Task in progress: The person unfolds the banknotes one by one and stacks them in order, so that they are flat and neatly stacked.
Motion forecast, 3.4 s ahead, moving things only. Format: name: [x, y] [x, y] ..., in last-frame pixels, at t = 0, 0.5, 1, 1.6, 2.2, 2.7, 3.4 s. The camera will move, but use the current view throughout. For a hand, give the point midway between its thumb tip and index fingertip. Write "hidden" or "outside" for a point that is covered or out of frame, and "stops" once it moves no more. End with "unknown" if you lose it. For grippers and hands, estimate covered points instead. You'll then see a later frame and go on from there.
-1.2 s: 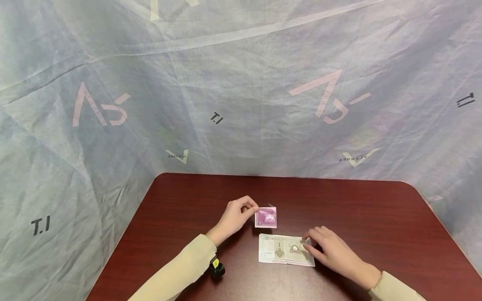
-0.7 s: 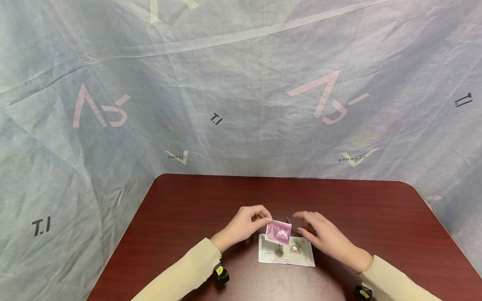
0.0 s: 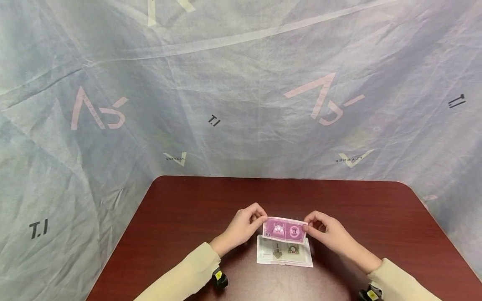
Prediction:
purple banknote: [285, 230] [285, 224] [286, 220] [284, 236] [285, 247] stops
left hand: [267, 219] [264, 219] [265, 214] [268, 238] [270, 247] stops
right hand: [304, 228] [307, 225] [308, 220] [303, 239] [302, 250] stops

